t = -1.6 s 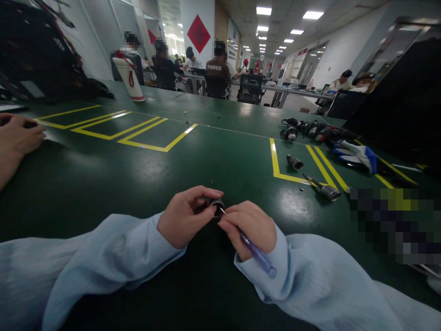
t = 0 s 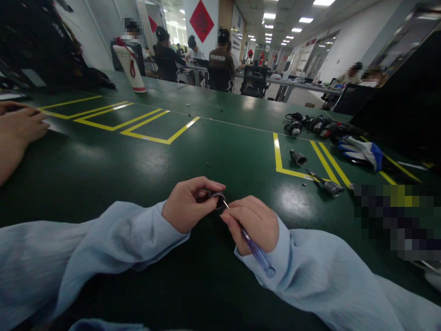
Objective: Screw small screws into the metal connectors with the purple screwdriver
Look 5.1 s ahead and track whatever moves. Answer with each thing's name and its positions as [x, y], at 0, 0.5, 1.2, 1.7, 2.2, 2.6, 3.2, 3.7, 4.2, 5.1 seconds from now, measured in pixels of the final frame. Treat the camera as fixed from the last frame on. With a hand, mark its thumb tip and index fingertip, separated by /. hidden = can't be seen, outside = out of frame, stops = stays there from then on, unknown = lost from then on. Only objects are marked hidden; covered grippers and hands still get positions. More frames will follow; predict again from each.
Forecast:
purple screwdriver: [250, 242] [259, 200] [228, 244] [270, 214] [263, 226] [271, 249] [254, 227] [250, 228] [248, 228] [237, 144]
round metal connector: [217, 200] [202, 182] [187, 160] [219, 183] [220, 187] [221, 185] [228, 190] [227, 191] [226, 190] [217, 136]
small screw: hidden hidden hidden [229, 248] [229, 248] [226, 214] hidden hidden hidden hidden
left hand: [221, 200]/[223, 193] [208, 180]/[209, 173] [193, 157]/[191, 153] [224, 181]/[224, 175] [223, 187]/[223, 178] [224, 191]/[225, 174] [229, 196]/[230, 182] [229, 195]/[228, 186] [228, 192]/[228, 187] [216, 136]/[220, 130]
right hand: [225, 216]/[224, 219] [233, 186]/[228, 188] [211, 233]/[212, 236] [250, 212]/[242, 228] [238, 231]/[235, 245] [243, 235]/[232, 230] [233, 207]/[227, 203] [230, 207]/[225, 203] [228, 208]/[223, 202] [231, 137]/[226, 140]

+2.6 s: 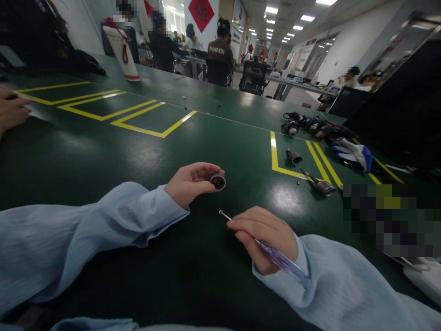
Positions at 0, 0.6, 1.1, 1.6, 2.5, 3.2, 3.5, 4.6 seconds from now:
purple screwdriver: [266, 248] [250, 226] [245, 227] [244, 227] [234, 141] [238, 142] stops
round metal connector: [217, 182] [224, 188] [223, 188] [222, 187] [214, 132] [218, 136] stops
left hand: [219, 188]/[221, 171] [225, 194]/[226, 179] [224, 193]/[224, 184] [223, 190]/[224, 185] [213, 132]/[217, 126] [222, 144]/[223, 135] [225, 144]/[221, 136] [225, 144]/[224, 140]
right hand: [238, 234]/[227, 229] [229, 206]/[223, 201] [226, 205]/[221, 201] [224, 206]/[218, 200] [229, 134]/[223, 137] [231, 138]/[233, 135] [230, 138]/[232, 136] [230, 138]/[230, 138]

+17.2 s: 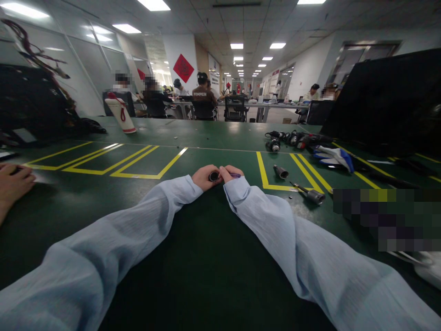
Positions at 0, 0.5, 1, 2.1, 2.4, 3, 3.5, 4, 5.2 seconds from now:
purple screwdriver: [230, 175] [232, 174] [232, 174] [233, 172] [233, 172] [231, 189] [229, 193] [230, 191] [256, 240]
round metal connector: [214, 176] [214, 176] [213, 176] [212, 176] [212, 176] [213, 175] [213, 176] [214, 177] [216, 235]
left hand: [221, 181]/[218, 178] [221, 181]/[219, 177] [222, 180]/[218, 177] [222, 182]/[219, 178] [222, 181]/[218, 178] [223, 179]/[218, 177] [222, 181]/[218, 178] [222, 185]/[219, 180] [243, 286]/[241, 284]
right hand: [220, 168]/[220, 178] [225, 166]/[223, 175] [224, 165]/[222, 174] [226, 165]/[224, 173] [226, 163]/[226, 172] [230, 191]/[231, 185] [228, 192]/[230, 188] [229, 192]/[229, 187] [242, 225]/[240, 225]

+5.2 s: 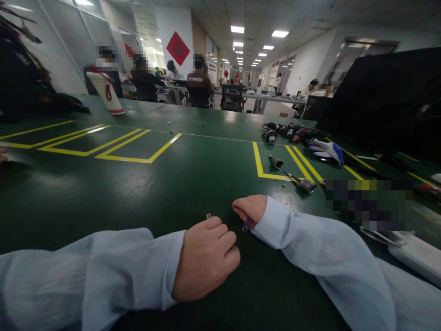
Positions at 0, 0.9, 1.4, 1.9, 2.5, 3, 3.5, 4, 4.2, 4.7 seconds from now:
purple screwdriver: [248, 223] [273, 238] [267, 244] [266, 257] [257, 248] [256, 260] [249, 249] [243, 242] stops
round metal connector: [209, 218] [206, 218] [213, 219] [219, 202] [221, 201] [219, 198] [218, 197] [216, 201] stops
small screw: hidden [225, 260] [225, 259] [219, 237] [215, 236] hidden hidden hidden hidden hidden
left hand: [235, 264]/[232, 262] [212, 226]/[216, 217] [216, 228]/[224, 212] [226, 213]/[229, 190] [223, 213]/[228, 190] [221, 208]/[223, 186] [222, 209]/[224, 187] [224, 204]/[225, 192] stops
right hand: [236, 209]/[233, 210] [255, 223]/[252, 237] [253, 240]/[252, 252] [252, 248]/[244, 258] [241, 245]/[236, 255] [241, 248]/[241, 257] [236, 240]/[236, 245] [231, 235]/[231, 238] stops

